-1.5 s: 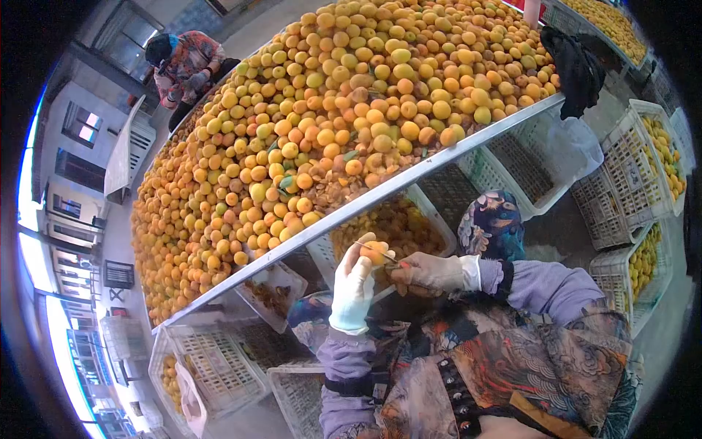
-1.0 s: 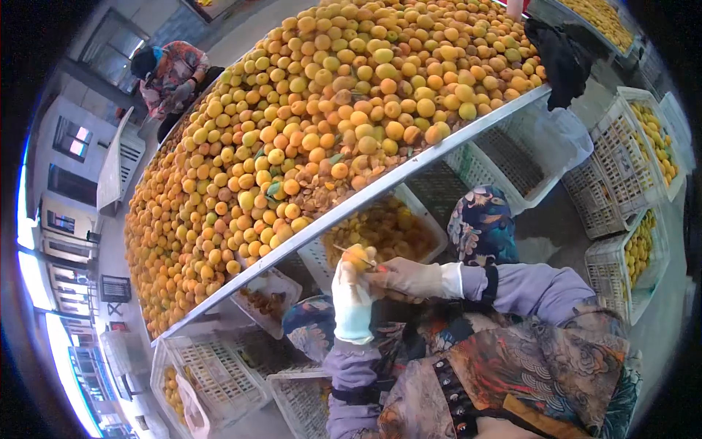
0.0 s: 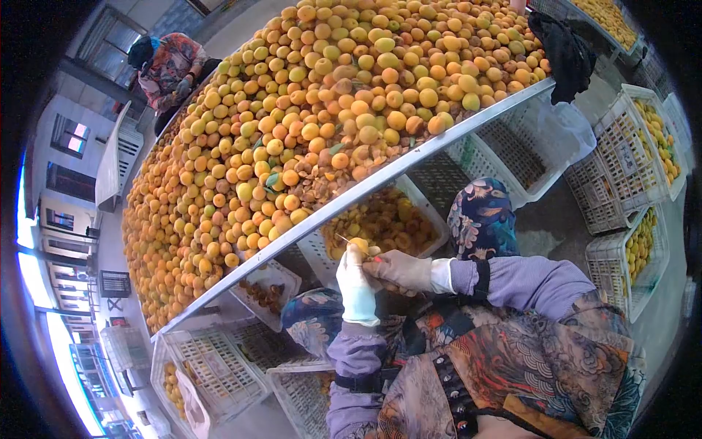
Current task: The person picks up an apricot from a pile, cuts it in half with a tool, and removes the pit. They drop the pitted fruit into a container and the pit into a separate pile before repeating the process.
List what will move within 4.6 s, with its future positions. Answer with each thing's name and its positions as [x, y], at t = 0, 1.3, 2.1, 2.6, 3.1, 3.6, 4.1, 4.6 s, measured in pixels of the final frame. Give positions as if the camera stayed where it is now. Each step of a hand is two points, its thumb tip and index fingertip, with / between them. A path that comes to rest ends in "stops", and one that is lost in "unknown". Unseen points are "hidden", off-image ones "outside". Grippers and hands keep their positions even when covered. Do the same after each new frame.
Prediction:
red-handled pitting knife: [372, 257] [384, 224] [369, 220] [372, 226] [403, 168] [406, 182] [400, 139] [405, 109]
yellow-orange apricot: [358, 248] [380, 254] [354, 232] [344, 241] [387, 259] [395, 261] [374, 219] [332, 192]
left hand: [342, 247]/[366, 243] [396, 254]/[369, 238] [330, 225]/[351, 214] [317, 233]/[343, 225] [355, 241]/[392, 243] [367, 236]/[402, 242] [345, 190]/[376, 201] [322, 176]/[331, 172]
right hand: [361, 266]/[373, 282] [373, 229]/[370, 239] [360, 233]/[364, 230] [369, 238]/[369, 229] [383, 177]/[379, 189] [381, 198]/[384, 215] [379, 131]/[381, 144] [388, 101]/[382, 117]

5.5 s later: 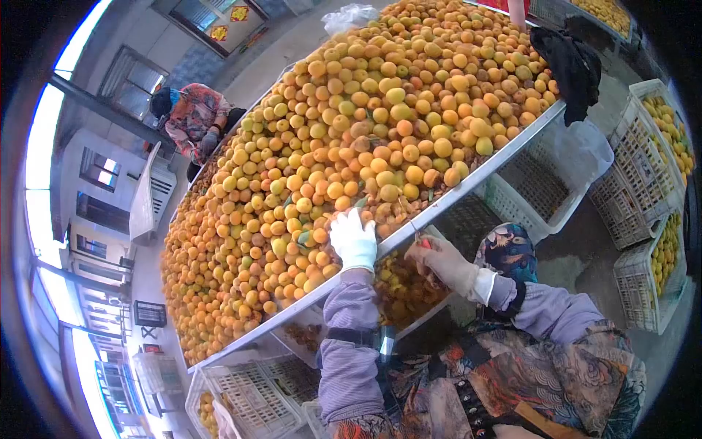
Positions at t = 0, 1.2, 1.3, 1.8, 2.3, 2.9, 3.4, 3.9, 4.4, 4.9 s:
red-handled pitting knife: [422, 240] [405, 303] [407, 304] [404, 307] [407, 309] [406, 307] [402, 304] [393, 307] [399, 306] [426, 259]
orange apricot: hidden [383, 293] [386, 295] [389, 292] [389, 294] [395, 295] [395, 295] [388, 294] [374, 306] [378, 308]
left hand: [372, 223]/[355, 210] [373, 299]/[379, 279] [376, 301]/[381, 280] [386, 298]/[393, 286] [374, 299]/[394, 285] [384, 296]/[400, 290] [386, 294]/[401, 293] [369, 296]/[392, 288] [361, 306]/[380, 291] [365, 312]/[384, 295]
right hand: [410, 250]/[412, 255] [401, 315]/[411, 321] [402, 315]/[410, 324] [397, 315]/[406, 328] [402, 317]/[410, 331] [398, 312]/[411, 331] [400, 310]/[413, 330] [391, 309]/[402, 332] [394, 308]/[402, 329] [433, 250]/[424, 287]

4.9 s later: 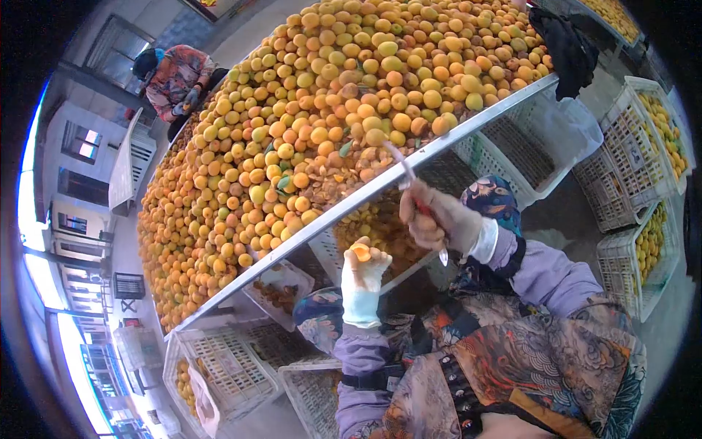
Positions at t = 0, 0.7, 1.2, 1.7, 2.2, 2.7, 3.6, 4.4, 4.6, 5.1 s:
red-handled pitting knife: [416, 191] [411, 169] [404, 180] [394, 224] [402, 254] [398, 260] [398, 262] [390, 255] stops
orange apricot: [301, 180] [301, 180] [291, 179] [347, 226] [371, 250] [377, 254] [372, 247] [376, 242] stops
left hand: [346, 256]/[366, 240] [307, 208]/[298, 201] [300, 178]/[284, 174] [338, 236]/[339, 211] [370, 260]/[358, 232] [382, 264]/[372, 240] [363, 252]/[373, 235] [359, 247]/[377, 235] [366, 247]/[383, 240] [357, 247]/[381, 242]
right hand: [423, 182]/[412, 221] [410, 173]/[408, 191] [400, 187]/[401, 196] [398, 230]/[394, 253] [401, 259]/[404, 281] [402, 267]/[411, 289] [395, 263]/[404, 287] [388, 258]/[398, 280] stops

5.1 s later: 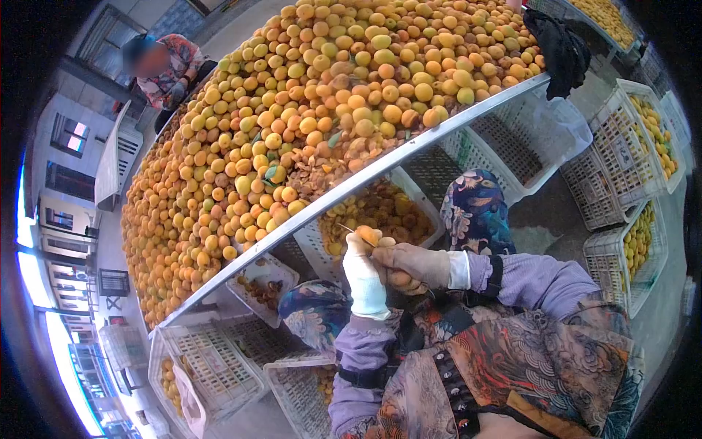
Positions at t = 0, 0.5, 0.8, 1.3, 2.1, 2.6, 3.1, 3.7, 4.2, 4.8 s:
red-handled pitting knife: [378, 249] [378, 246] [377, 248] [387, 194] [404, 170] [409, 168] [390, 197] [415, 163] [437, 131] [439, 127]
orange apricot: [367, 236] [359, 232] [357, 233] [351, 244] [389, 246] [390, 243] [393, 239] [396, 234] [342, 180] hidden
left hand: [345, 237]/[370, 233] [345, 242]/[363, 226] [341, 244]/[358, 226] [333, 246]/[348, 230] [373, 236]/[392, 238] [373, 234]/[395, 238] [382, 231]/[396, 230] [380, 227]/[396, 230] [338, 170]/[346, 174] [354, 187]/[348, 190]
right hand: [376, 249]/[389, 277] [375, 241]/[394, 272] [373, 243]/[372, 272] [380, 198]/[375, 225] [376, 188]/[377, 202] [392, 170]/[392, 190] [365, 212]/[370, 218] [398, 163]/[397, 182] [421, 124]/[414, 143] [425, 127]/[420, 145]

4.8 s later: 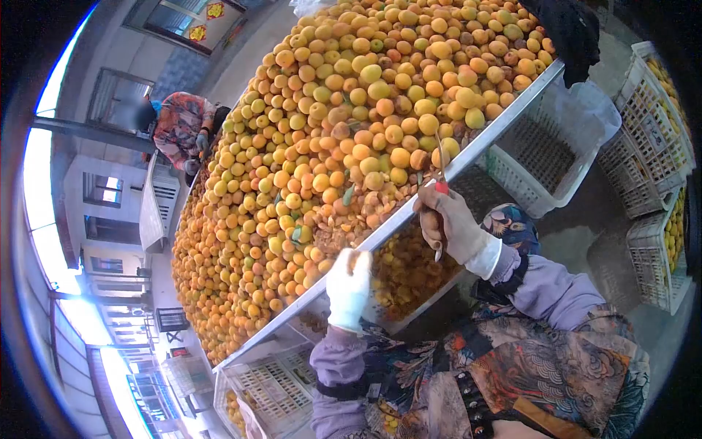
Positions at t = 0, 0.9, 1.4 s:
red-handled pitting knife: [442, 183] [412, 215] [389, 280]
yellow-orange apricot: hidden [311, 184] [354, 285]
left hand: [367, 256]/[364, 257] [313, 185]/[304, 176] [342, 301]/[346, 272]
right hand: [426, 189]/[424, 208] [401, 226]/[402, 232] [391, 286]/[393, 301]

